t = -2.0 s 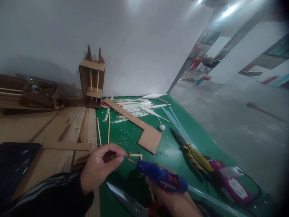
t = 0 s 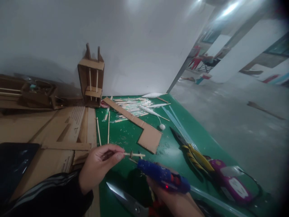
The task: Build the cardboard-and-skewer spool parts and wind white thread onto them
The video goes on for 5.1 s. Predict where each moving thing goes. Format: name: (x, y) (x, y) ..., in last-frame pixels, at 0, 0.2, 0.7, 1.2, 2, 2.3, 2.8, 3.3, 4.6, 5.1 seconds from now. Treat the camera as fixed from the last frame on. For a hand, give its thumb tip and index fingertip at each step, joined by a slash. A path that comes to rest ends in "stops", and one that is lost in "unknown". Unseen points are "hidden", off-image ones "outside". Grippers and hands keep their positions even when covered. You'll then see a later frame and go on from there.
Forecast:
left hand: (122, 153)/(123, 151) (122, 153)/(125, 150) (122, 156)/(129, 149) (122, 157)/(130, 152) (121, 155)/(127, 156) (121, 156)/(127, 157) (120, 156)/(124, 158) (120, 156)/(124, 158) (124, 159)/(128, 159) (122, 156)/(125, 155)
right hand: (148, 175)/(148, 177) (148, 174)/(149, 178) (147, 175)/(149, 181) (148, 177)/(151, 183) (147, 177)/(153, 184) (147, 177)/(152, 183) (146, 178)/(152, 184) (147, 176)/(151, 182) (147, 177)/(148, 181) (147, 177)/(152, 185)

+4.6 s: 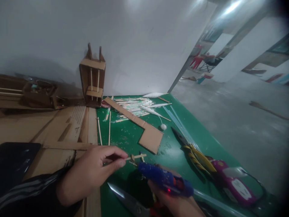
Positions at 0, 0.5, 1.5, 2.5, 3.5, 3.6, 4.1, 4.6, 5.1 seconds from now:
short skewer with cardboard disc: (133, 158) (132, 156) (131, 159) (132, 159) (131, 159) (131, 159) (131, 160) (130, 161) (130, 164)
left hand: (125, 159)/(130, 159) (123, 157)/(127, 156) (122, 157)/(126, 159) (122, 159)/(126, 160) (122, 157)/(125, 160) (121, 158)/(125, 160) (120, 158)/(124, 160) (120, 158)/(123, 162) (119, 159)/(122, 165)
right hand: (149, 177)/(150, 182) (149, 177)/(154, 186) (147, 178)/(154, 185) (148, 178)/(155, 186) (148, 179)/(156, 188) (148, 179)/(155, 187) (147, 180)/(155, 187) (147, 180)/(155, 188) (148, 180)/(154, 184)

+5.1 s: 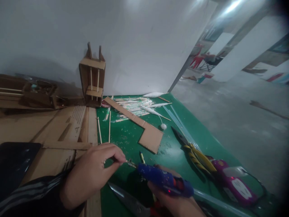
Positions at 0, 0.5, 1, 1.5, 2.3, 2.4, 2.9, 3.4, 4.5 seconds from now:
blue hot glue gun: (165, 180) (167, 179) (169, 179) (171, 179) (169, 182) (169, 182) (168, 182) (168, 184) (167, 182)
left hand: (119, 159)/(122, 164) (118, 160)/(122, 166) (118, 160)/(121, 166) (122, 159)/(122, 163) (123, 157)/(122, 158) (123, 156)/(122, 157) (123, 155)/(122, 156) (123, 155)/(122, 157) (119, 159)/(122, 166)

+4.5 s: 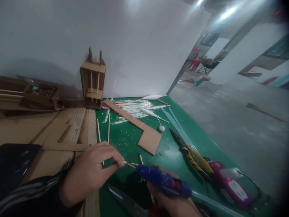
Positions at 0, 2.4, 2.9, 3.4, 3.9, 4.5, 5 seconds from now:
blue hot glue gun: (163, 181) hidden (203, 122) stops
short skewer with cardboard disc: (129, 164) (126, 147) (127, 149) (125, 147) (126, 149) (129, 150) (142, 133)
left hand: (117, 161)/(121, 167) (117, 148)/(117, 146) (119, 150)/(118, 149) (116, 150)/(115, 151) (116, 153)/(115, 153) (117, 154)/(119, 153) (118, 154)/(119, 155)

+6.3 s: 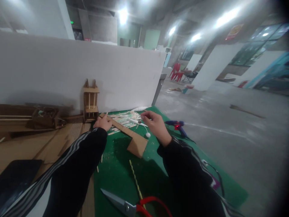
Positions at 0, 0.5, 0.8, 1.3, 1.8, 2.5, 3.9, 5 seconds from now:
short skewer with cardboard disc: (139, 122) (147, 127) (143, 134) (132, 143) (133, 143) (133, 144) (134, 145) (132, 143)
L-shaped cardboard strip: (128, 133) (133, 135) (132, 137) (123, 147) stops
cardboard frame with two skewer rods: (91, 103) (97, 105) (110, 113) stops
left hand: (108, 121)/(106, 118) (108, 126)/(108, 122) (105, 140)/(105, 137) (84, 161)/(93, 153) (84, 158)/(81, 160) (101, 145)/(99, 149) (84, 129)/(81, 129) (38, 108)/(38, 107)
right hand: (143, 116)/(141, 116) (150, 120)/(148, 120) (145, 127)/(144, 127) (134, 134)/(132, 132) (135, 134)/(133, 133) (135, 135)/(133, 134) (135, 136)/(134, 135) (133, 136)/(133, 136)

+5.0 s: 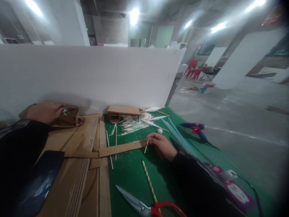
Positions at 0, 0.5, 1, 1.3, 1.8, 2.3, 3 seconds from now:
short skewer with cardboard disc: (147, 145) (147, 145) (148, 145) (148, 145) (147, 145) (149, 136) (141, 128)
left hand: (64, 108)/(64, 107) (66, 117)/(69, 113) (63, 113)/(62, 110) (62, 111)/(56, 106) (84, 122)/(81, 116) (111, 160)/(112, 152) (110, 164)/(111, 156)
right hand: (148, 138)/(148, 138) (148, 138)/(148, 138) (149, 138)/(148, 138) (149, 138)/(148, 138) (149, 138)/(149, 137) (151, 130)/(151, 132) (140, 124)/(140, 121)

